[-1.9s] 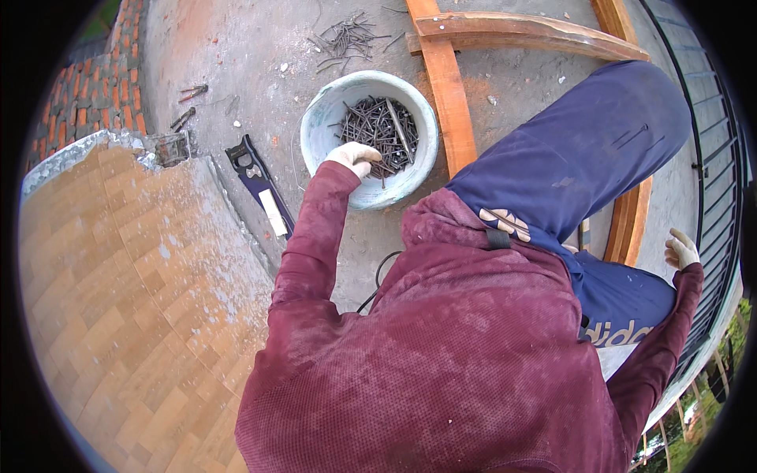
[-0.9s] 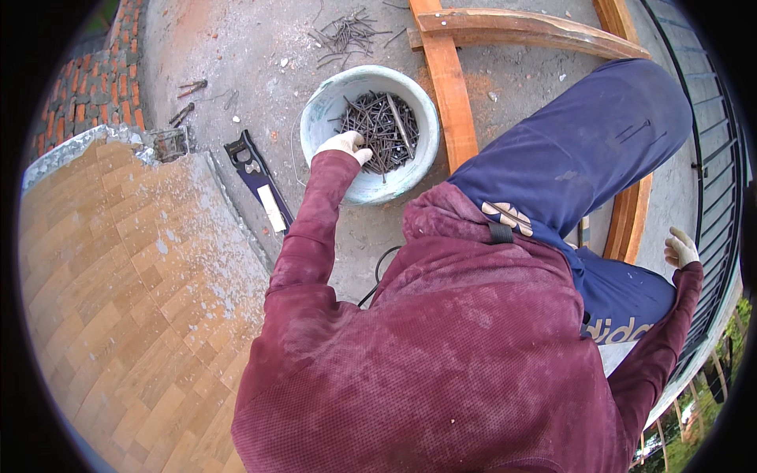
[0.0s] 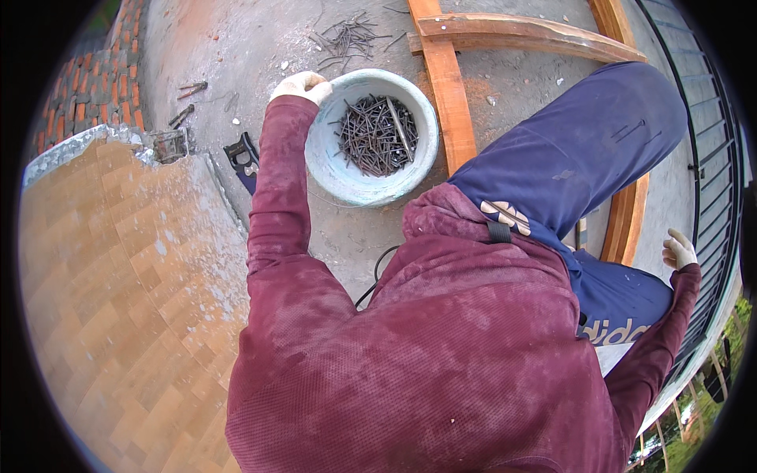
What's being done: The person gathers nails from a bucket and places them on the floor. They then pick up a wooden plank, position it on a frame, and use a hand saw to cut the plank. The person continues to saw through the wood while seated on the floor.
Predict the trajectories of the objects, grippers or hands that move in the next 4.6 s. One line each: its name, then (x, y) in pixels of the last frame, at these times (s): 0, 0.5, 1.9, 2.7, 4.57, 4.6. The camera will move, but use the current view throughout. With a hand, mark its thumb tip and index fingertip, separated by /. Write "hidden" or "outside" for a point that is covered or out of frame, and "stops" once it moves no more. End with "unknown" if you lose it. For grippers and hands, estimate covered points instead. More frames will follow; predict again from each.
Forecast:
left hand: (333, 94)/(330, 91) (381, 153)/(374, 148) (324, 58)/(325, 55) (361, 154)/(357, 150) (379, 169)/(369, 167) (379, 168)/(369, 166)

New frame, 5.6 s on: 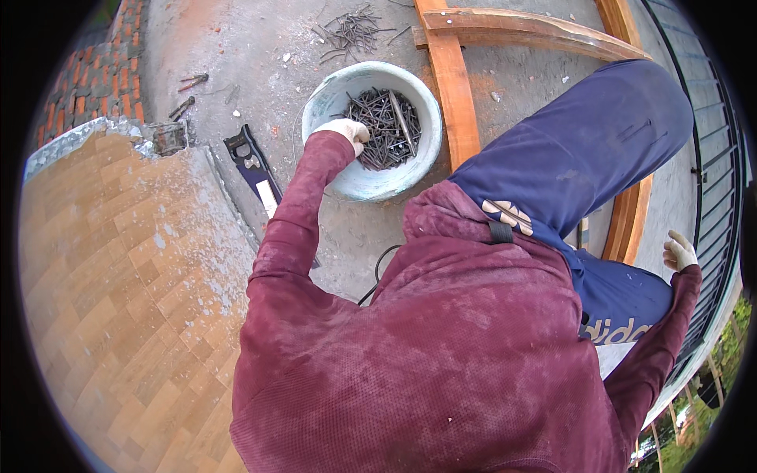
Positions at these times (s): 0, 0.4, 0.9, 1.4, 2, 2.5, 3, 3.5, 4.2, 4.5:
left hand: (358, 143)/(362, 135) (362, 151)/(361, 150) (351, 154)/(350, 149) (311, 67)/(305, 63) (365, 129)/(339, 114) (419, 142)/(418, 123) (351, 136)/(347, 118) (355, 140)/(356, 135) (358, 103)/(351, 102) (338, 88)/(338, 87)

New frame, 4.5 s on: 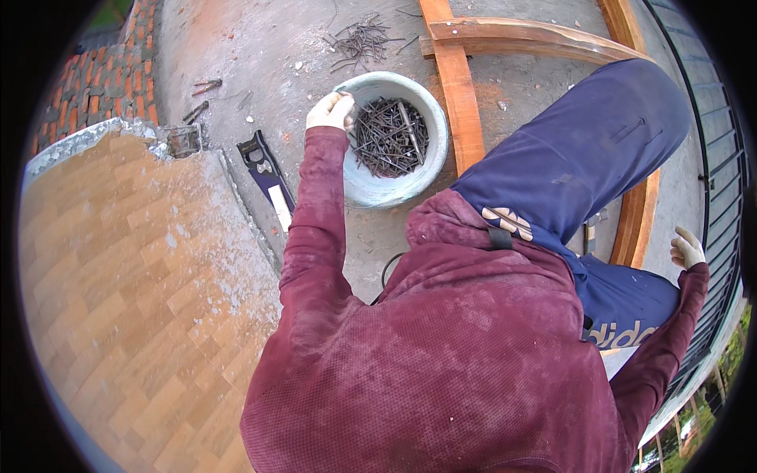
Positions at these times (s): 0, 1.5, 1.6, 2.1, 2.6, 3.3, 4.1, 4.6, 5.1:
left hand: (347, 99)/(347, 97) (360, 124)/(353, 125) (359, 126)/(352, 128) (362, 137)/(361, 138) (318, 142)/(319, 143) (243, 155)/(238, 157) (385, 154)/(373, 134) (346, 139)/(350, 127) (346, 131)/(348, 125)

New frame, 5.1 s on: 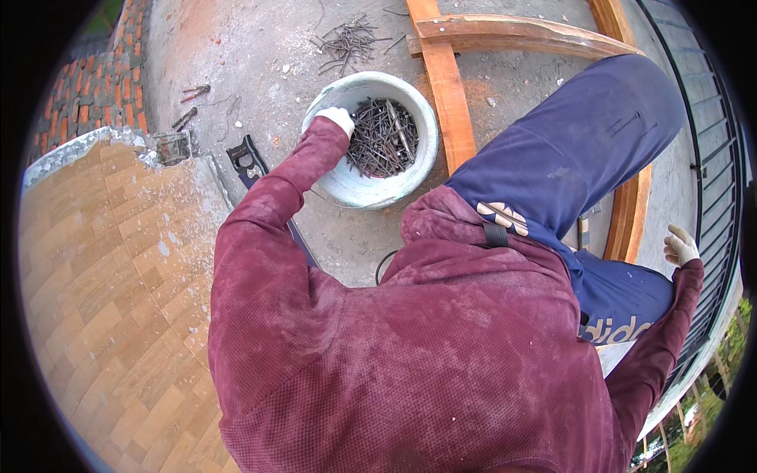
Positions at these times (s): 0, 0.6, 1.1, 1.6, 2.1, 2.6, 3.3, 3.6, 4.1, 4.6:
left hand: (337, 130)/(339, 125) (315, 94)/(313, 90) (344, 137)/(341, 132) (352, 129)/(348, 126) (346, 126)/(338, 125) (317, 95)/(320, 96) outside outside outside outside
right hand: (672, 238)/(669, 226) (673, 230)/(669, 218) (672, 236)/(668, 225) (669, 242)/(668, 227) (671, 228)/(670, 213) (668, 232)/(666, 219) (639, 324)/(639, 319) (636, 323)/(637, 319) (636, 324)/(637, 319) (642, 312)/(644, 307)

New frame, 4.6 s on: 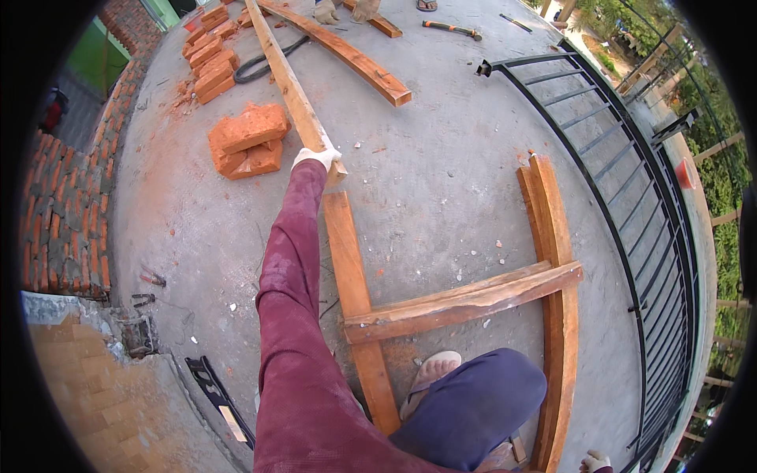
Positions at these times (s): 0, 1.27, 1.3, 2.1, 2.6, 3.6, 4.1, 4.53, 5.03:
long wooden plank: (287, 80) (572, 428) (579, 424) (485, 303) hidden hidden hidden hidden hidden
left hand: (338, 154)/(317, 157) (555, 453)/(566, 427) (552, 425)/(566, 407) (333, 266)/(353, 287) (489, 6)/(558, 101) unknown
right hand: (584, 458)/(587, 450) outside/(606, 446) outside/(608, 446) unknown

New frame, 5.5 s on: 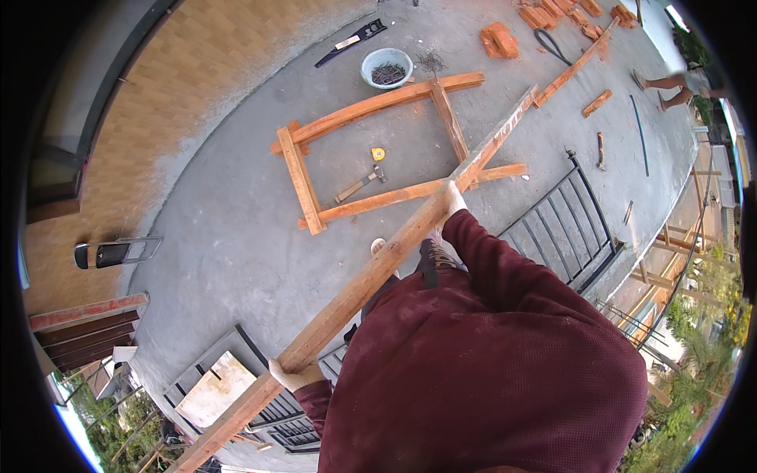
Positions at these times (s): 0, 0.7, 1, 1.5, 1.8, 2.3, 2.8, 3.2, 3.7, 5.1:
long wooden plank: (369, 281) (324, 297) (333, 268) (334, 291) (327, 305) (309, 324) (279, 313) (324, 270) (313, 273) (333, 204)
left hand: (269, 361)/(278, 351) (299, 354)/(256, 363) (296, 323)/(263, 289) (307, 323)/(308, 319) (295, 355)/(290, 350) (285, 347)/(288, 351) (267, 310)/(270, 318) (271, 318)/(276, 334) (259, 321)/(264, 337) (259, 290)/(256, 293)
right hand: (450, 180)/(435, 191) (398, 194)/(400, 200) (350, 228)/(364, 230) (417, 216)/(419, 229) (391, 195)/(394, 204) (373, 210)/(379, 220) (360, 196)/(363, 207) (339, 227)/(344, 230) (317, 241)/(321, 245) (343, 204)/(326, 198)

